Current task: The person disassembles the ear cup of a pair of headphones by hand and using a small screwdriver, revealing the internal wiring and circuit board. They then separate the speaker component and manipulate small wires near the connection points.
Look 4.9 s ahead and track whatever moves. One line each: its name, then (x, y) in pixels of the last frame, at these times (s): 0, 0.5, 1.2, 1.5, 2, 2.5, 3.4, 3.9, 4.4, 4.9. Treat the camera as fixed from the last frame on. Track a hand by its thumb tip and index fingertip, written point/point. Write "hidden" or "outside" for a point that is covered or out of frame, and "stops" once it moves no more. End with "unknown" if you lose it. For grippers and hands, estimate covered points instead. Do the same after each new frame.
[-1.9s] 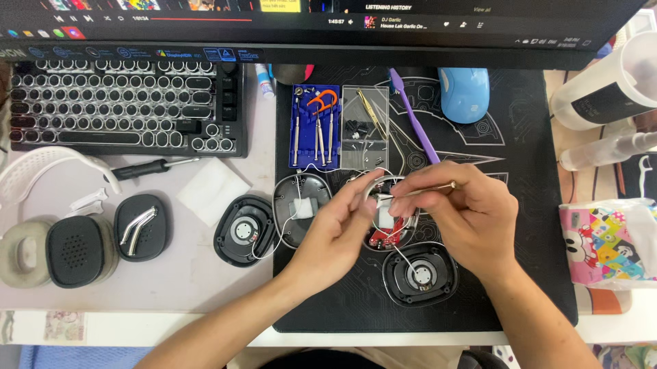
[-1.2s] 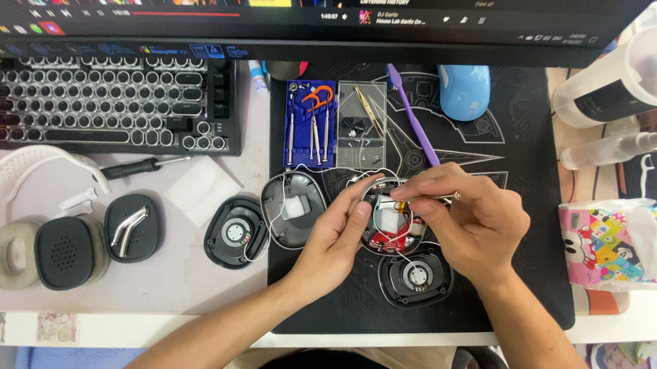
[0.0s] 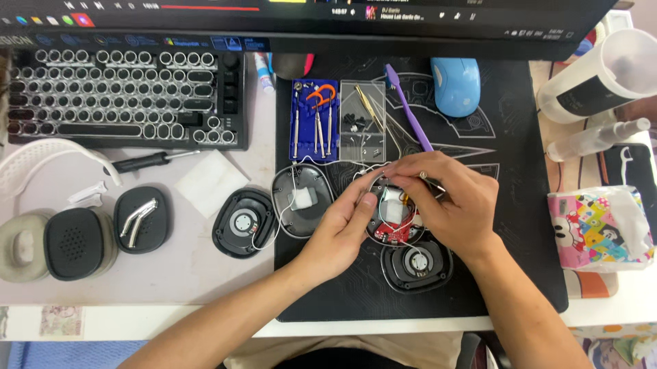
small silver precision screwdriver: (429, 181) (407, 180) (434, 184) hidden hidden hidden hidden hidden hidden hidden
blue screwdriver case with clear lid: (315, 121) (315, 121) (315, 121) (315, 121) (315, 121) (315, 121) (314, 122) (316, 130) (319, 136) (318, 136)
left hand: (368, 200)/(383, 172) (372, 198)/(383, 167) (376, 203)/(384, 171) (380, 207)/(385, 171) (368, 211)/(376, 178) (377, 214)/(385, 181) (372, 211)/(384, 179) (369, 206)/(377, 176) (368, 199)/(378, 173) (365, 196)/(376, 174)
right hand: (389, 171)/(396, 171) (394, 173)/(398, 180) (398, 180)/(396, 184) (381, 151)/(352, 156) (361, 124)/(318, 113) (314, 111)/(301, 105) (308, 131)/(310, 101) (314, 136)/(314, 111) (315, 143)/(315, 118) (314, 158)/(314, 120)

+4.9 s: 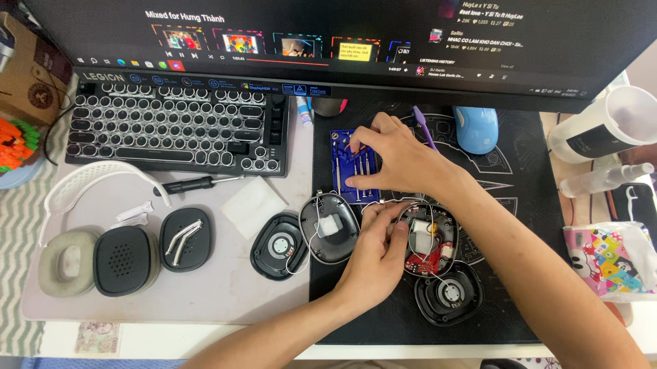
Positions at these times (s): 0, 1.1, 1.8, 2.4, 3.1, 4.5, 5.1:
small silver precision screwdriver: hidden (482, 228) (482, 228) (482, 228) (520, 214) hidden hidden
thin silver precision screwdriver: hidden hidden (438, 180) (421, 160) (414, 166) stops
blue screwdriver case with clear lid: (355, 167) (364, 146) stops
left hand: (402, 224)/(411, 203) (413, 234)/(417, 207) (410, 235)/(415, 210) (408, 233)/(416, 209) (405, 224)/(409, 197) (408, 227)/(406, 194) (400, 232)/(397, 200)
right hand: (351, 187)/(352, 153) (396, 117)/(407, 121) (436, 186)/(438, 179) (443, 175)/(426, 174) (485, 216)/(494, 208) (421, 202)/(434, 213) (422, 210)/(430, 222)

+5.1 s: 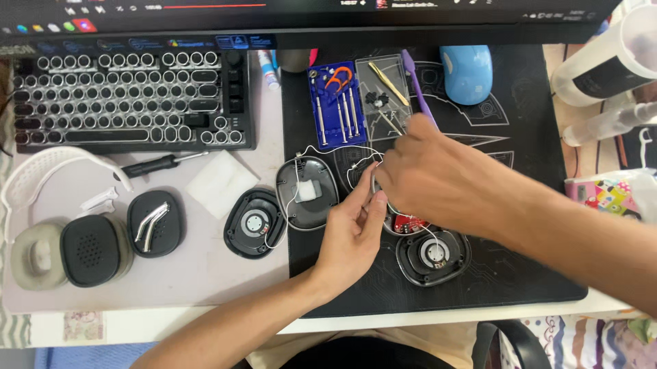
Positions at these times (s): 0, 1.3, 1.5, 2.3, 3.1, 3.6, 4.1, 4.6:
open ear cup shell with red circuit board: (402, 210) (405, 205) (406, 206) (405, 202) (405, 204) (408, 201) (405, 195) (406, 194)
right hand: (404, 173)/(413, 186) (412, 158)/(409, 169) (407, 162)/(415, 169) (430, 170)/(417, 176) (388, 176)/(386, 176) (387, 176)/(393, 177) (421, 179)/(397, 145) (417, 173)/(418, 173)

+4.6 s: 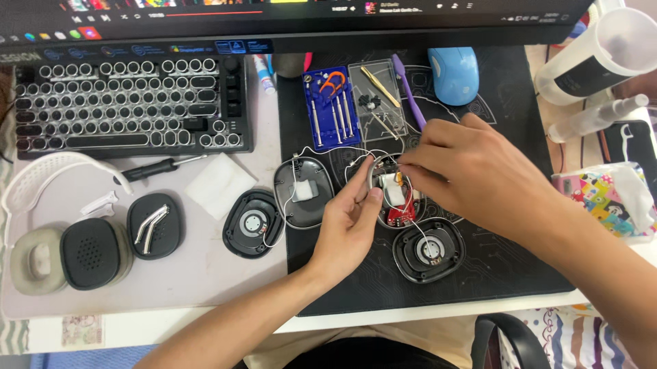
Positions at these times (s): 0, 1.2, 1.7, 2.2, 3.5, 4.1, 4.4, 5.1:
small silver precision screwdriver: hidden (433, 155) (398, 179) (394, 173) (393, 181) (392, 166) (388, 177) (422, 132)
left hand: (379, 194)/(370, 156) (379, 193)/(374, 156) (379, 195)/(376, 156) (379, 196)/(374, 157) (385, 201)/(373, 155) (390, 216)/(373, 157) (387, 213)/(373, 158) (386, 209)/(373, 157)
right hand: (406, 170)/(407, 170) (432, 164)/(433, 151) (402, 177)/(391, 169) (391, 170)/(385, 167) (390, 178)/(386, 171) (378, 186)/(382, 178) (383, 184)/(380, 177) (423, 141)/(422, 137)

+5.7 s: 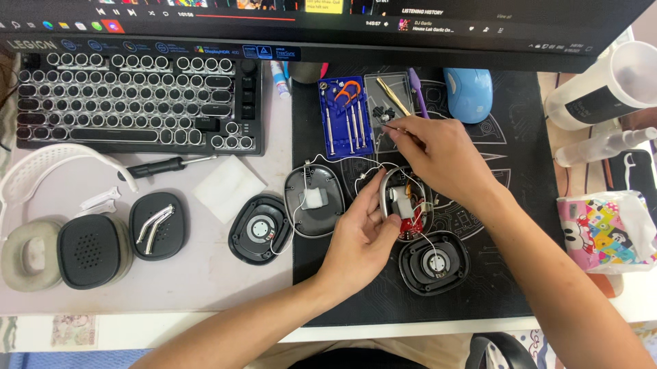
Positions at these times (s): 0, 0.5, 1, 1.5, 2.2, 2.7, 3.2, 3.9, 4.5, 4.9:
open ear cup shell with red circuit board: (406, 204) (406, 204) (404, 210) (407, 206) (406, 206) (401, 219) (400, 221) (395, 226) stops
small silver precision screwdriver: (402, 132) (430, 172) hidden hidden (442, 170) (433, 184) (438, 186) (440, 194) (440, 199) (440, 200)
left hand: (396, 219)/(382, 170) (393, 218)/(385, 170) (393, 222)/(385, 173) (384, 228)/(377, 179) (379, 217)/(379, 171) (375, 210)/(382, 184) (386, 200)/(394, 182) (379, 196)/(389, 183) (377, 197)/(387, 185) (375, 198)/(388, 189)
right hand: (397, 131)/(384, 128) (413, 180)/(395, 163) (394, 184)/(395, 178) (401, 184)/(400, 174) (417, 169)/(413, 164) (414, 179)/(406, 179) (414, 185)/(407, 186) (412, 190)/(407, 193) (407, 193)/(414, 207) (407, 193)/(413, 207)

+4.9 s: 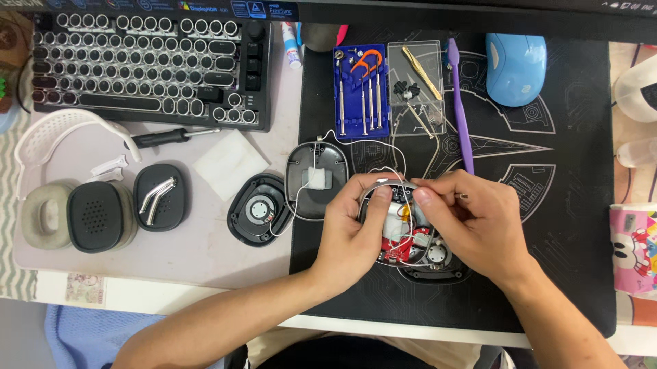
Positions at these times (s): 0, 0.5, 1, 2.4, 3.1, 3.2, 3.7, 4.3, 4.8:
open ear cup shell with red circuit board: (397, 222) (415, 224) (416, 229) (372, 227) stops
small silver precision screwdriver: (458, 196) (468, 185) (468, 184) (462, 290) (437, 291) (447, 293) (452, 286) (439, 298) (421, 288)
small silver connector on white wire: (383, 180) (395, 185) (399, 184) (349, 197) (352, 218) (356, 220) (355, 219) (359, 218) (356, 205)
left hand: (382, 187)/(398, 178) (385, 186)/(408, 182) (387, 181)/(399, 178) (340, 196)/(360, 193) (345, 229)/(348, 210) (345, 227)/(348, 213) (344, 223)/(343, 213) (349, 213)/(351, 204) (349, 208)/(344, 201)
right hand: (420, 185)/(425, 202) (430, 184)/(427, 185) (432, 178)/(424, 186) (382, 234)/(405, 213) (350, 224)/(363, 212) (353, 225)/(368, 218) (358, 227)/(369, 209) (356, 224)/(360, 207) (367, 210)/(359, 191)

